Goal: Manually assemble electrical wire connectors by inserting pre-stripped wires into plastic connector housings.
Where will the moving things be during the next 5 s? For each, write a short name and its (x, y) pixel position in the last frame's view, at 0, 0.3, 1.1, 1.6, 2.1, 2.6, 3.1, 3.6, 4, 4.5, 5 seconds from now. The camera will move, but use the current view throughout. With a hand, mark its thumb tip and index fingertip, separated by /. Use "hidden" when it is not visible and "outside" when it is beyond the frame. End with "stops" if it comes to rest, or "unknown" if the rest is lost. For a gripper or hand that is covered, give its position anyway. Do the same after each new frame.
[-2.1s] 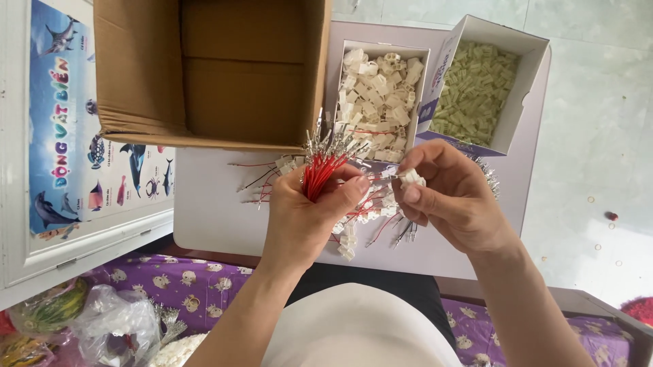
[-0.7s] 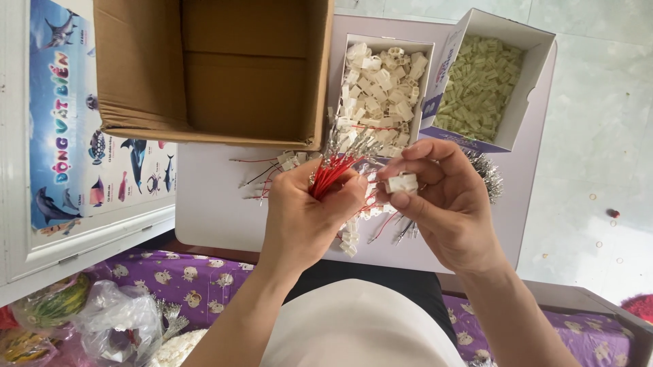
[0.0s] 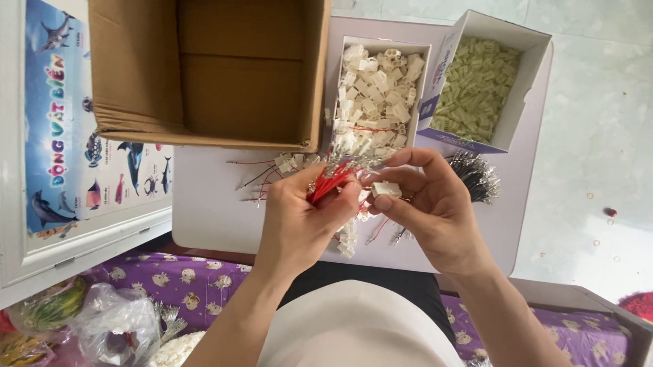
bundle of red wires: (333, 178) (332, 178) (333, 178) (295, 164) (281, 158) (296, 160) (301, 159) (295, 162) (299, 155) (309, 148) (311, 146)
handful of white connector housings: hidden hidden hidden hidden hidden hidden hidden hidden (389, 125) (378, 151) (381, 162)
left hand: (356, 187)/(348, 200) (351, 188)/(343, 196) (357, 191)/(354, 197) (317, 165)/(333, 167) (295, 161)/(305, 169) (311, 164)/(318, 165) (311, 160)/(313, 165) (319, 166)/(324, 174) (330, 163)/(328, 162) (341, 157)/(342, 159) (339, 153)/(346, 152)
right hand: (387, 199)/(393, 162) (395, 197)/(401, 158) (380, 205)/(385, 161) (378, 199)/(379, 158) (388, 86)/(380, 71) (352, 79)/(361, 44) (359, 73)/(363, 66) (389, 37)/(383, 40) (395, 101)/(378, 88) (377, 133)/(372, 125) (374, 151)/(365, 126)

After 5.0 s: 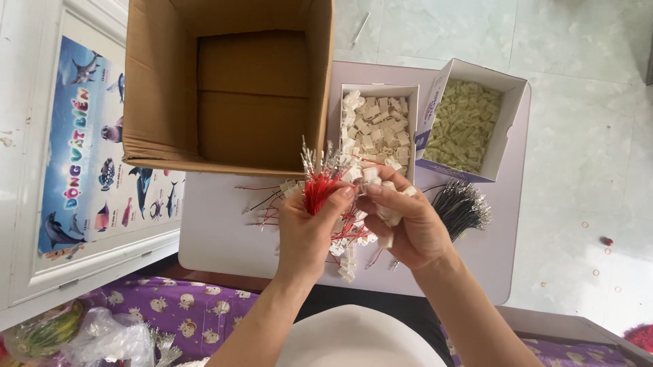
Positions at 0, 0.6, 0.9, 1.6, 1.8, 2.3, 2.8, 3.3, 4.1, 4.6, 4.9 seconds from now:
bundle of red wires: (319, 185) (313, 181) (312, 181) (335, 188) (336, 191) (323, 181) (322, 181) (339, 192) (350, 207) (344, 201) (345, 202)
handful of white connector housings: (382, 198) (405, 198) (400, 204) (404, 214) (400, 215) (410, 211) (409, 216) (416, 225) (411, 231) stops
left hand: (345, 190)/(350, 189) (335, 190)/(336, 203) (337, 187)/(334, 206) (356, 199)/(353, 212) (355, 199)/(350, 213) (348, 185)/(341, 201) (345, 185)/(336, 206) (357, 194)/(350, 196) (360, 207)/(362, 198) (352, 210)/(350, 206) (353, 211)/(347, 206)
right hand: (375, 188)/(366, 166) (379, 204)/(382, 190) (376, 207)/(373, 194) (373, 215)/(374, 201) (369, 218)/(368, 203) (384, 209)/(373, 181) (395, 206)/(378, 194) (409, 193)/(382, 195) (402, 193)/(390, 210) (402, 193)/(391, 202) (400, 193)/(386, 202)

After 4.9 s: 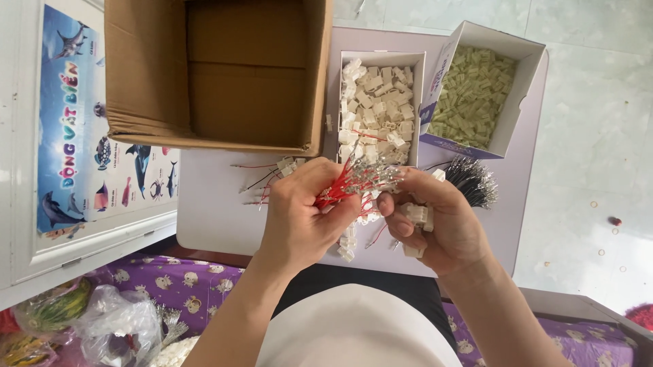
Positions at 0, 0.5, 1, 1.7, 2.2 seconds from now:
bundle of red wires: (345, 183) (338, 177) (333, 171) (334, 179) (341, 180)
left hand: (353, 194)/(347, 189) (360, 188)/(357, 180) (357, 180)/(354, 190) (358, 192)/(354, 198) (364, 196)/(355, 202)
right hand: (406, 175)/(390, 184) (394, 178)/(382, 177) (401, 185)/(382, 180) (415, 175)/(399, 184) (410, 171)/(404, 186)

